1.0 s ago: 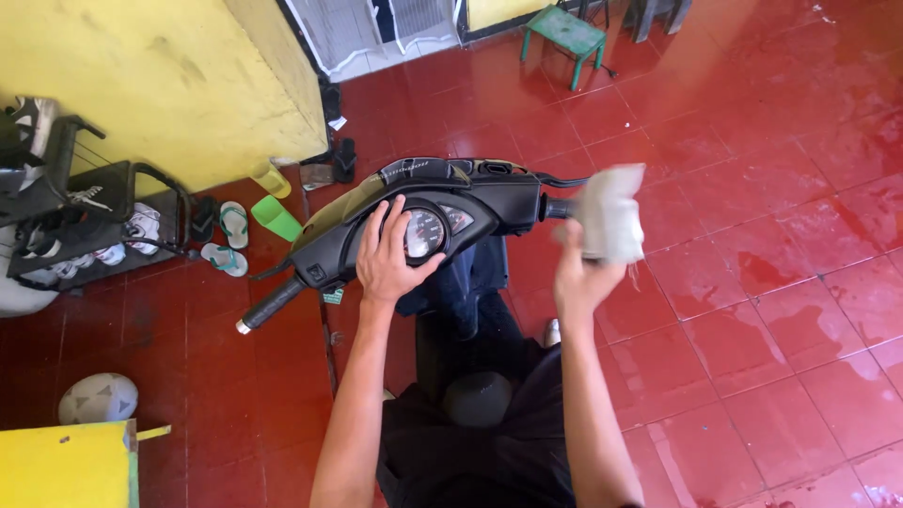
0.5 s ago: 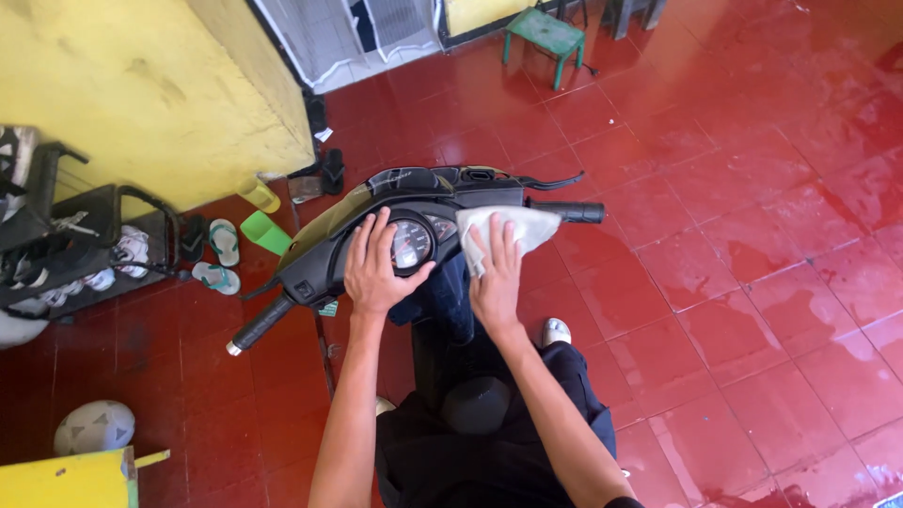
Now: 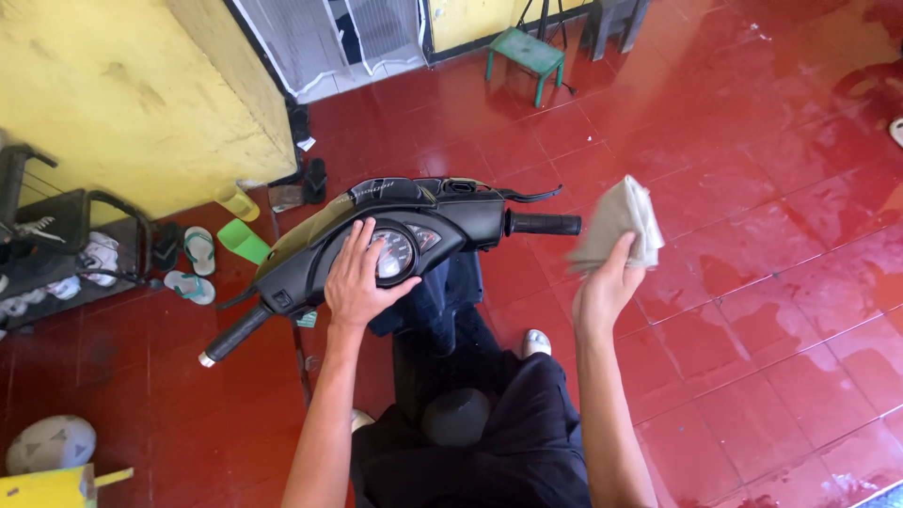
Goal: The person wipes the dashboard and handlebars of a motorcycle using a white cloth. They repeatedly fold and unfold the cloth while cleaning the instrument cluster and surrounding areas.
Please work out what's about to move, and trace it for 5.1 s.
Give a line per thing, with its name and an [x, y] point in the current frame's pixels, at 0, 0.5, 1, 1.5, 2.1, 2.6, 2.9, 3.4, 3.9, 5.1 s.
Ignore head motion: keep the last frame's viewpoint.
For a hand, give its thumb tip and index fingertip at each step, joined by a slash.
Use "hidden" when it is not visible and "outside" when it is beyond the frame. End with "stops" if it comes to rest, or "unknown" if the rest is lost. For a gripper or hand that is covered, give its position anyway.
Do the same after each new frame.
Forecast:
white cloth: [621, 229] [507, 213] [517, 186] [510, 182] [525, 174] [431, 259] [430, 255] [446, 250] [426, 243] [422, 336]
left hand: [420, 269]/[383, 236] [413, 268]/[380, 239] [399, 269]/[376, 240] [403, 273]/[381, 245] [401, 275]/[379, 247] [389, 275]/[375, 250] [356, 270]/[348, 241] [340, 263]/[318, 247] [336, 261]/[317, 242] [363, 335]/[358, 312]
right hand: [626, 224]/[632, 210] [502, 247]/[503, 182] [514, 202]/[528, 208] [506, 187]/[524, 192] [505, 188]/[492, 154] [414, 289]/[405, 246] [430, 256]/[432, 251] [417, 276]/[410, 226] [433, 269]/[393, 231] [421, 331]/[422, 312]

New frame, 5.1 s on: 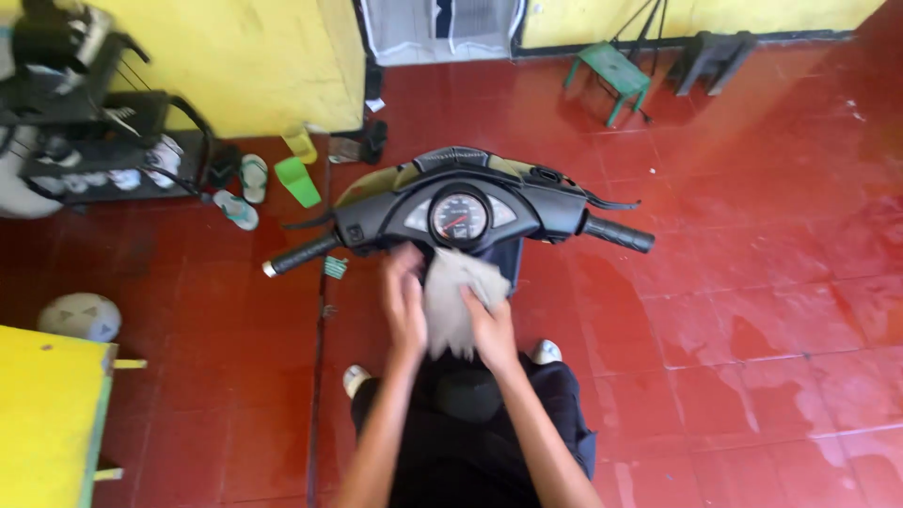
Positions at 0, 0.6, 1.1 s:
white cloth: [460, 296] [450, 357] [465, 348]
left hand: [414, 275]/[414, 253] [448, 348]/[440, 338] [467, 348]/[456, 324]
right hand: [462, 290]/[466, 275] [451, 334]/[455, 291] [470, 327]/[465, 305]

